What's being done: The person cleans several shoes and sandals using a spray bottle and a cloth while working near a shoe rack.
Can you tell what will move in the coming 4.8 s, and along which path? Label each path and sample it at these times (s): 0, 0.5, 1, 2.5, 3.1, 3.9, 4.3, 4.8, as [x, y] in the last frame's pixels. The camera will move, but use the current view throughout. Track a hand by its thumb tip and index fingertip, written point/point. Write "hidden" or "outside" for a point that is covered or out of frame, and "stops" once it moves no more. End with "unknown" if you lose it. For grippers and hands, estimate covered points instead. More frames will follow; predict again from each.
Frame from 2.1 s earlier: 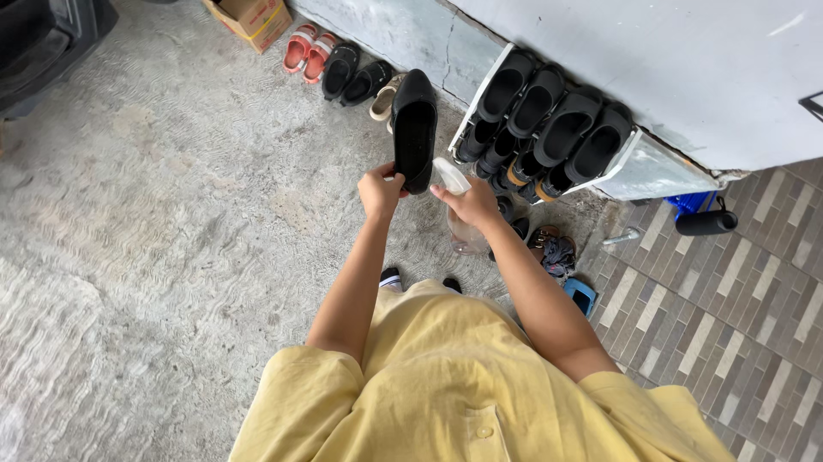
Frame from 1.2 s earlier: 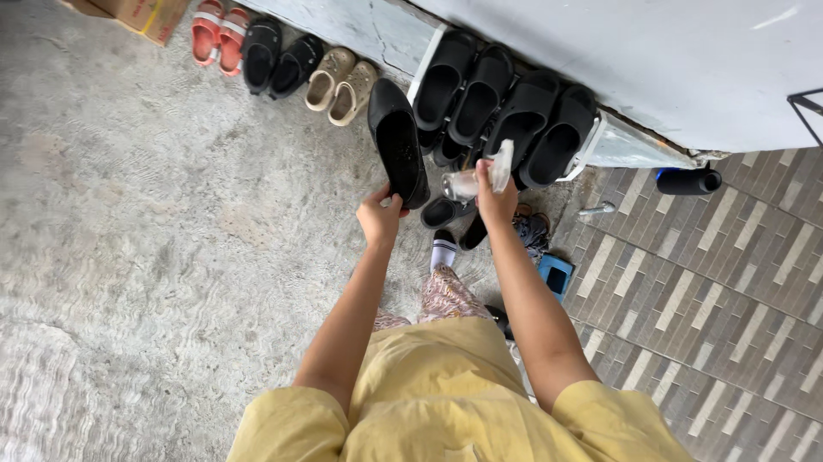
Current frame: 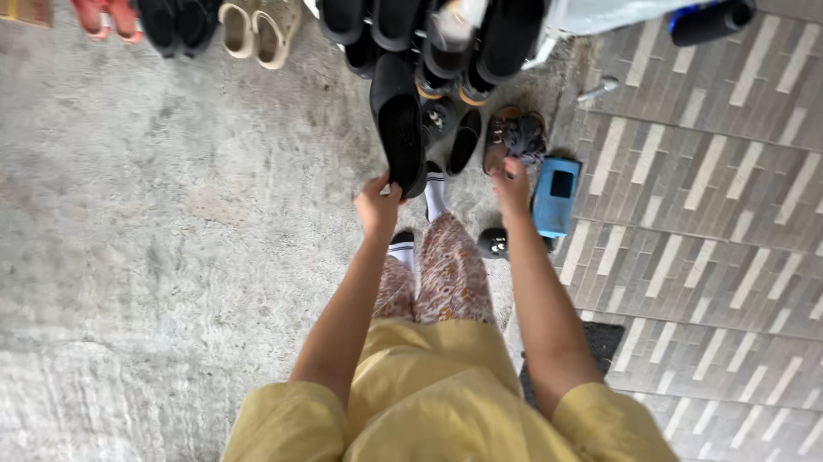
black pointed-toe shoe: [399, 123] [473, 186] [481, 178] [422, 254] [433, 272] [384, 223] [384, 243] [381, 272]
dark grey cloth: [523, 136] [523, 136] [523, 136] [481, 264] [476, 244] [388, 250] [407, 188] [423, 197]
left hand: [396, 183]/[390, 169] [451, 222]/[451, 210] [460, 204]/[460, 193] [428, 288]/[421, 282] [414, 269]/[404, 246] [348, 276]/[342, 253] [392, 297]/[368, 266] [367, 327]/[359, 270]
right hand: [493, 168]/[504, 157] [507, 221]/[514, 216] [506, 199]/[523, 189] [495, 291]/[518, 267] [494, 284]/[507, 246] [386, 312]/[369, 294] [402, 254]/[402, 233] [403, 272]/[414, 248]

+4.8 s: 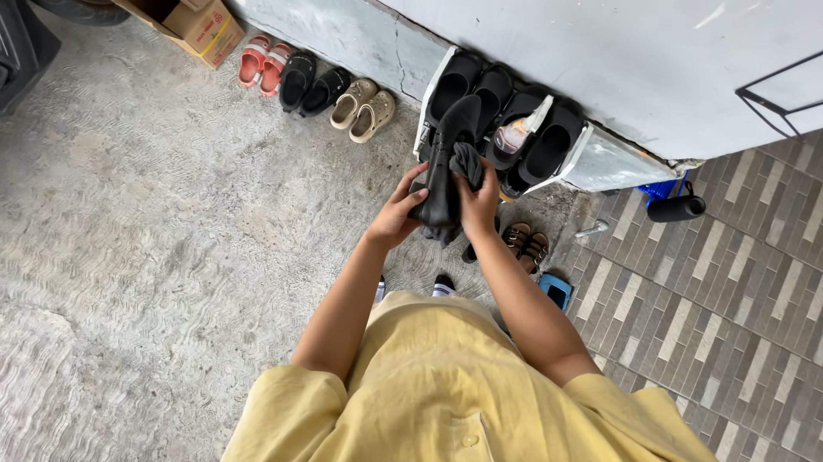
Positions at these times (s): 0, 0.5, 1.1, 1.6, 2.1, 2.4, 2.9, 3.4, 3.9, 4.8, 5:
black pointed-toe shoe: [446, 160] [427, 137] [417, 144] [430, 175] [408, 156] [423, 176] [431, 193] [426, 188] [436, 192] [446, 195] [436, 198]
dark grey cloth: [467, 167] [438, 172] [429, 170] [459, 124] [424, 196] [468, 173] [456, 146] [449, 150] [478, 152] [489, 158] [471, 160]
left hand: [423, 193]/[426, 166] [432, 190]/[420, 164] [425, 196]/[415, 173] [422, 218]/[419, 188] [391, 185]/[389, 165] [411, 209]/[408, 186] [419, 222]/[422, 203] [413, 218]/[420, 203] [411, 228]/[421, 210] [418, 218]/[435, 211] [433, 179]/[416, 151]
right hand: [456, 172]/[468, 161] [424, 178]/[435, 149] [422, 169]/[437, 152] [446, 121]/[465, 110] [416, 213]/[414, 191] [457, 148]/[466, 132] [452, 142]/[469, 123] [448, 143]/[461, 129] [480, 127]/[491, 123] [467, 155]/[488, 134] [451, 168]/[475, 143]

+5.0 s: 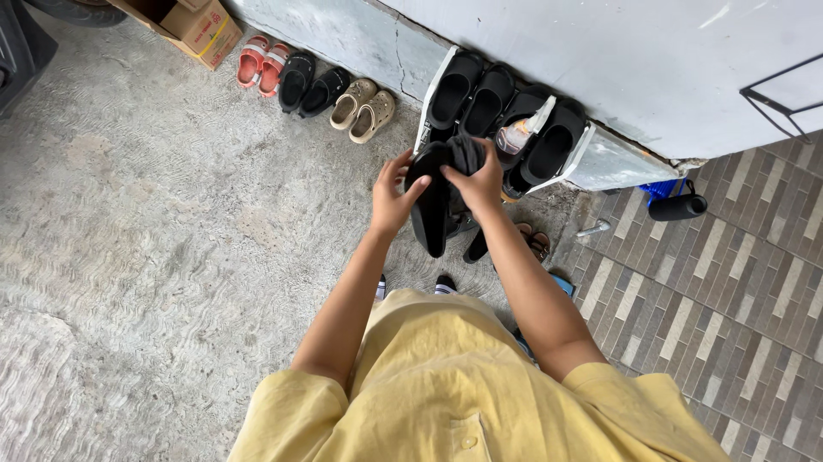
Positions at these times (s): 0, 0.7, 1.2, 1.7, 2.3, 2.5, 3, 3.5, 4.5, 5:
black pointed-toe shoe: [431, 199] [419, 193] [427, 202] [421, 194] [435, 162] [423, 188] [424, 173] [438, 168] [445, 182] [445, 184]
dark grey cloth: [465, 160] [445, 174] [441, 173] [439, 162] [467, 160] [452, 172] [486, 154] [461, 179] [490, 174] [481, 178]
left hand: [428, 180]/[410, 152] [397, 156]/[396, 162] [404, 161]/[406, 172] [389, 149]/[393, 163] [368, 157]/[355, 143] [414, 177]/[387, 155] [408, 195]/[374, 166] [431, 199]/[412, 173] [433, 214]/[417, 186] [440, 213]/[425, 172]
right hand: [445, 168]/[469, 142] [433, 177]/[438, 152] [427, 183]/[447, 151] [423, 179]/[443, 141] [466, 171]/[474, 146] [446, 168]/[446, 160] [484, 146]/[508, 126] [461, 165]/[471, 143] [483, 162]/[494, 144] [479, 163]/[494, 148]

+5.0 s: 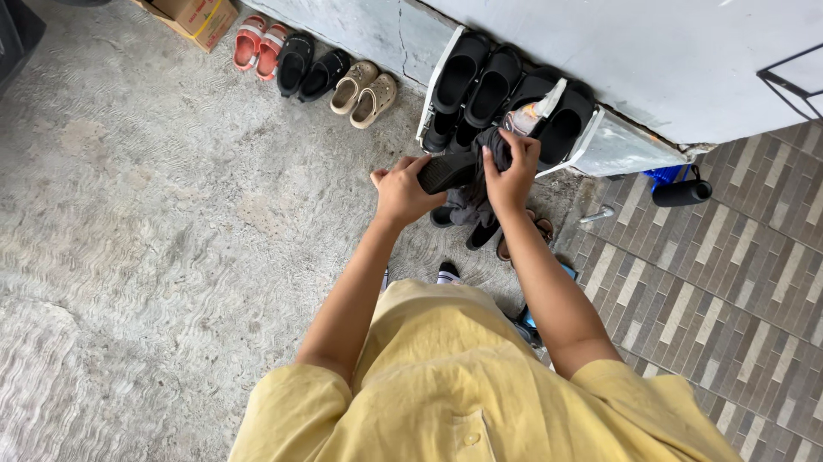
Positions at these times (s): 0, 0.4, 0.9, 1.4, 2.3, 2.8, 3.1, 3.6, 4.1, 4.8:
black pointed-toe shoe: [449, 171] [456, 171] [449, 179] [437, 175] [436, 169] [428, 159] [428, 156] [438, 144] [447, 149] [445, 147]
dark grey cloth: [486, 164] [513, 154] [498, 172] [522, 165] [459, 178] [448, 174] [448, 168] [446, 184] [432, 183] [463, 147]
left hand: [443, 200]/[428, 158] [432, 205]/[418, 171] [429, 201]/[416, 172] [406, 194]/[406, 178] [436, 155]/[435, 152] [430, 180]/[421, 154] [427, 173]/[419, 146] [409, 163]/[402, 152] [400, 154]/[414, 156] [400, 171]/[425, 167]
right hand: [484, 149]/[499, 133] [523, 135]/[539, 123] [499, 155]/[512, 135] [534, 146]/[541, 130] [445, 187]/[462, 153] [440, 179]/[447, 157] [441, 162]/[453, 143] [437, 182]/[448, 160] [429, 193]/[433, 166] [452, 167]/[462, 138]

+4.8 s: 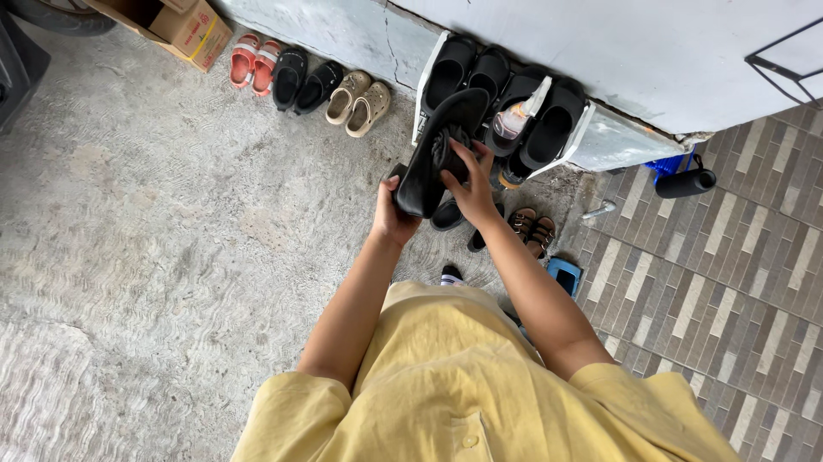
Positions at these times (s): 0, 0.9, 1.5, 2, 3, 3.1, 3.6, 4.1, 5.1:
black pointed-toe shoe: [437, 150] [430, 141] [441, 138] [456, 165] [467, 169] [460, 142] [447, 146] [463, 143] [448, 167]
dark grey cloth: [454, 150] [446, 182] [471, 208] [480, 168] [482, 216] [472, 216] [533, 145] [449, 178] [482, 186]
left hand: [393, 177]/[418, 172] [398, 164]/[409, 163] [394, 160]/[410, 168] [426, 186]/[428, 200] [441, 199]/[431, 185] [430, 183]/[427, 170] [397, 172]/[422, 188] [440, 183]/[438, 174] [411, 186]/[421, 191]
right hand: [444, 170]/[452, 141] [453, 138]/[450, 124] [443, 200]/[432, 186] [470, 151]/[507, 130] [479, 161]/[474, 173] [473, 165]/[473, 180] [530, 162]/[561, 131] [433, 196]/[439, 168] [469, 186]/[484, 150]

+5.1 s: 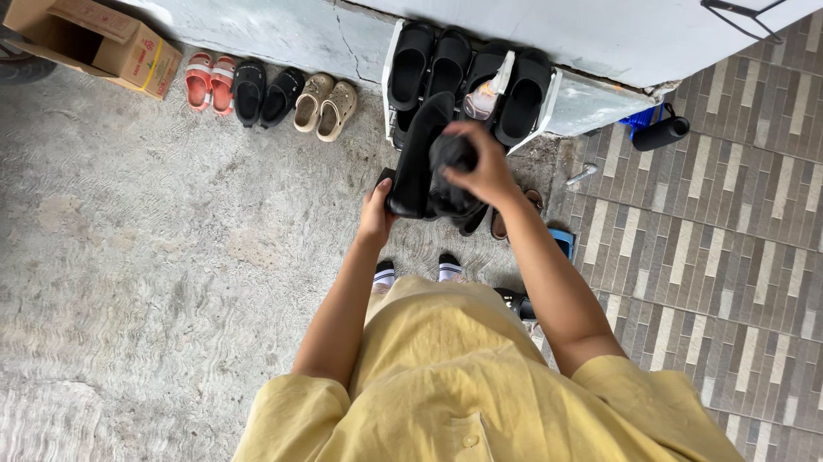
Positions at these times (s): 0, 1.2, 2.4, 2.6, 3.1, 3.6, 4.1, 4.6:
black pointed-toe shoe: [419, 154] [455, 145] [423, 122] [412, 115] [406, 150] [448, 190] [430, 195] [405, 188]
dark grey cloth: [453, 169] [501, 147] [458, 157] [453, 177] [492, 202] [463, 258] [454, 235] [440, 221]
left hand: [385, 180]/[397, 183] [405, 183]/[430, 182] [418, 167]/[420, 161] [407, 161]/[409, 156] [396, 179]/[392, 187] [434, 219]/[429, 206] [421, 221]/[419, 209] [397, 206]/[397, 195]
right hand: [440, 171]/[448, 132] [508, 119]/[514, 107] [446, 160]/[458, 147] [444, 187]/[453, 167] [493, 175]/[496, 181] [446, 230]/[466, 237] [448, 216]/[452, 226] [442, 204]/[443, 211]

